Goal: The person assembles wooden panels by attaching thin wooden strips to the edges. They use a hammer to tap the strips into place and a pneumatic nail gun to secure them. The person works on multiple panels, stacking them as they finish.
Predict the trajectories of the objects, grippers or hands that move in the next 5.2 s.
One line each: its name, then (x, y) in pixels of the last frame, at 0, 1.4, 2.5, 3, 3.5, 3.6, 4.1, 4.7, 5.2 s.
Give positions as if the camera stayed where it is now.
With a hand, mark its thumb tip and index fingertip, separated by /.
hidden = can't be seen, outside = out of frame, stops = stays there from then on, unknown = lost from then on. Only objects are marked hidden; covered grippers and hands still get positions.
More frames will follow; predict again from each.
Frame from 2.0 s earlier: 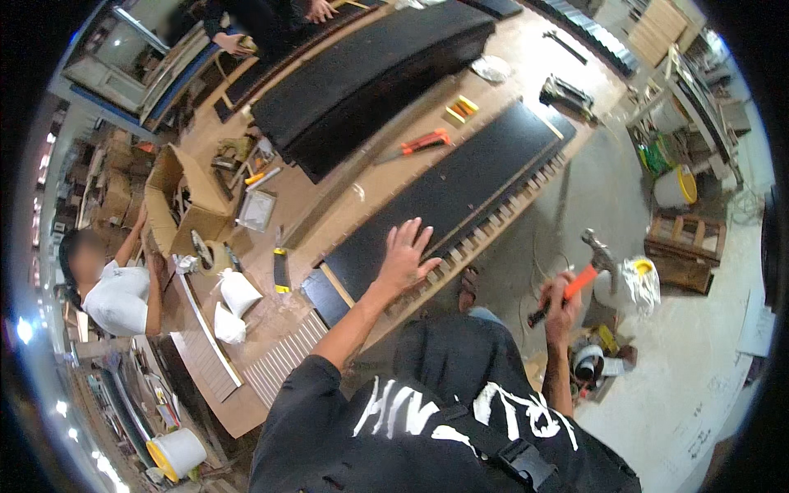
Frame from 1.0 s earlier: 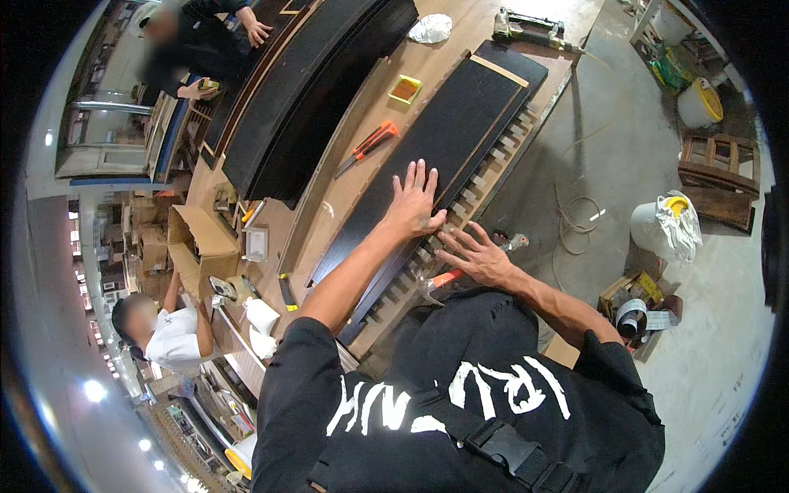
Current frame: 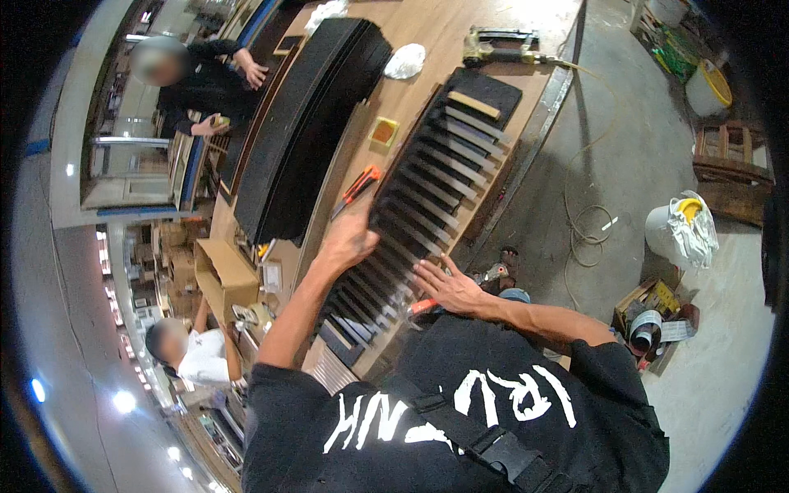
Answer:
claw hammer with orange and black handle: (454, 293) (667, 43) outside outside hidden outside outside outside outside
long black slatted wooden panel: (392, 203) outside outside outside outside stops
left hand: (367, 236)/(367, 198) outside outside outside outside outside outside stops
right hand: (433, 294)/(414, 276) (655, 29)/(647, 25) outside outside outside outside outside outside outside

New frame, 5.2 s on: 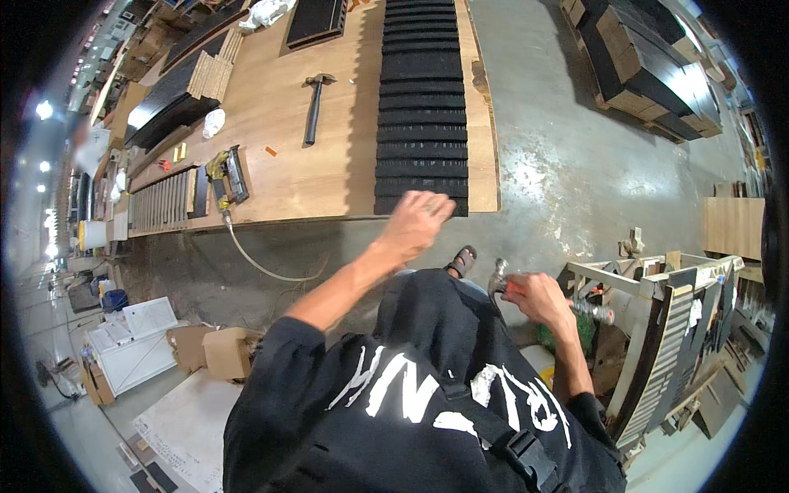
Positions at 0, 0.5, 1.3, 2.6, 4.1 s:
claw hammer with orange and black handle: (542, 296) (559, 295) (591, 191) outside outside
long black slatted wooden panel: (423, 84) (416, 87) (416, 87) (406, 83) (422, 72)
left hand: (440, 223)/(441, 206) (417, 225)/(418, 203) (462, 53)/(449, 49) (391, 5)/(381, 7) (393, 0)/(392, 1)
right hand: (506, 298)/(509, 285) (528, 290)/(533, 282) (579, 195)/(579, 179) outside outside

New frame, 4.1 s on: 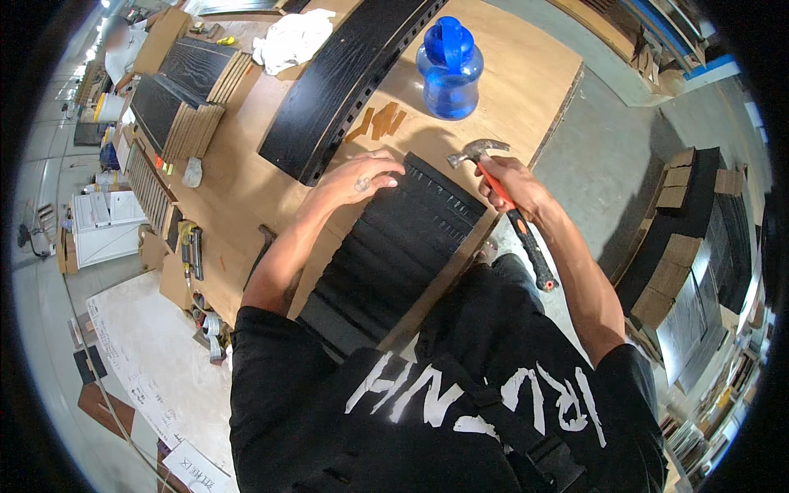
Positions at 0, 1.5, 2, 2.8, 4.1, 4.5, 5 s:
claw hammer with orange and black handle: (508, 206) (530, 241) (552, 274) (545, 281) (493, 301) (490, 300) (506, 302)
left hand: (395, 183)/(401, 172) (397, 189)/(398, 174) (407, 201)/(401, 179) (459, 238)/(463, 224) (442, 232)/(453, 218) (444, 226)/(454, 214) (456, 235)/(463, 221)
right hand: (481, 156)/(478, 176) (521, 192)/(511, 211) (560, 230)/(544, 243) (552, 235)/(537, 248) (456, 291)/(466, 275) (458, 284)/(468, 270) (486, 292)/(495, 276)

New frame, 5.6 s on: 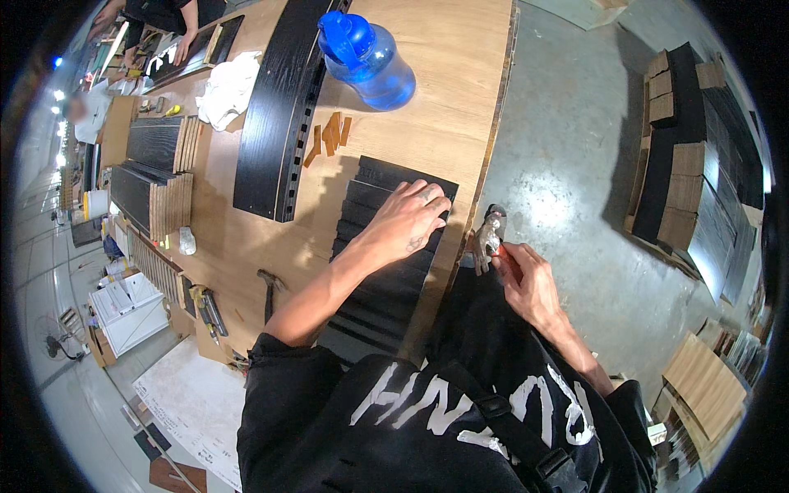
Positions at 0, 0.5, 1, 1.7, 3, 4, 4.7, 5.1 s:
claw hammer with orange and black handle: (513, 261) (513, 263) (516, 261) (551, 342) (372, 445) (378, 433) (377, 435) (385, 440)
long black slatted wooden panel: (380, 290) (376, 284) (378, 279) (356, 295) (350, 362) (352, 358) stops
left hand: (438, 222)/(444, 207) (404, 210)/(404, 193) (359, 191)/(354, 175) (309, 400)/(298, 393) (322, 409)/(315, 391) (315, 391)/(311, 376) (319, 387)/(319, 370) (318, 392)/(320, 373)
right hand: (499, 262)/(504, 250) (503, 262)/(509, 250) (505, 261)/(512, 246) (544, 317)/(540, 322) (361, 435)/(369, 429) (366, 424)/(375, 410) (370, 421)/(382, 405) (394, 430)/(397, 422)

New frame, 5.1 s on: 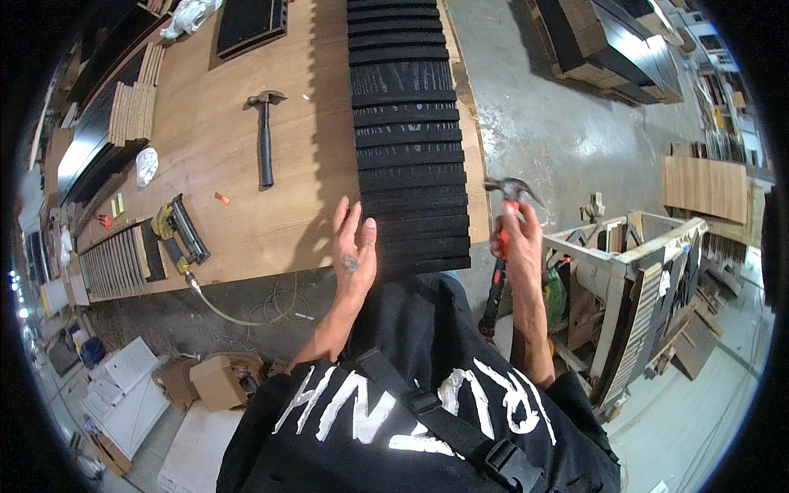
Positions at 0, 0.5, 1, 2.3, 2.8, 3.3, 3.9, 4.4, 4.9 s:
claw hammer with orange and black handle: (503, 249) (503, 258) (502, 253) (505, 220) (505, 214) (506, 210) (497, 198) (505, 187) (490, 176)
left hand: (372, 220)/(361, 204) (372, 229)/(353, 206) (373, 228)/(356, 206) (368, 198)/(348, 179) (370, 183)/(352, 168) (370, 181)/(353, 165) (369, 163)/(352, 146) (367, 155)/(346, 139) (366, 145)/(347, 129)
right hand: (505, 208)/(499, 204) (502, 212)/(486, 219) (500, 208)/(486, 215) (504, 170)/(489, 182) (505, 160)/(488, 170) (509, 159)/(492, 168) (499, 144)/(484, 157) (508, 134)/(493, 148) (491, 122)/(481, 138)

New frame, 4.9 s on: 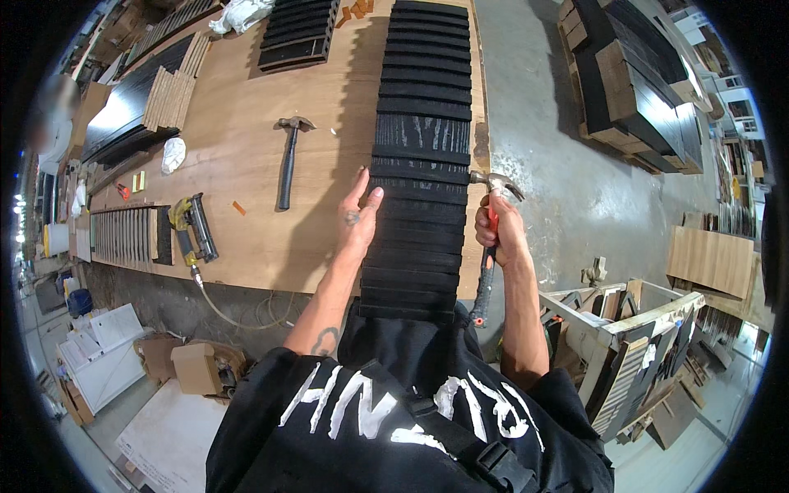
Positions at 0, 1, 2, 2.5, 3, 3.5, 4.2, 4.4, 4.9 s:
claw hammer with orange and black handle: (489, 240) (483, 208) (503, 226) (491, 221) (484, 180) (482, 175) (496, 169) (500, 168) (493, 148)
left hand: (381, 190)/(367, 169) (383, 186)/(369, 169) (387, 175)/(372, 158) (375, 167)/(366, 149) (386, 125)/(373, 117) (392, 125)/(380, 108) (383, 104)/(373, 95) (384, 105)/(373, 95) (385, 87)/(374, 81)
right hand: (501, 190)/(489, 203) (457, 165)/(459, 180) (506, 172)/(497, 180) (494, 174)/(486, 181) (478, 137)/(485, 144) (481, 125)/(481, 133) (502, 118)/(494, 126) (501, 116)/(493, 125) (494, 99)/(487, 110)

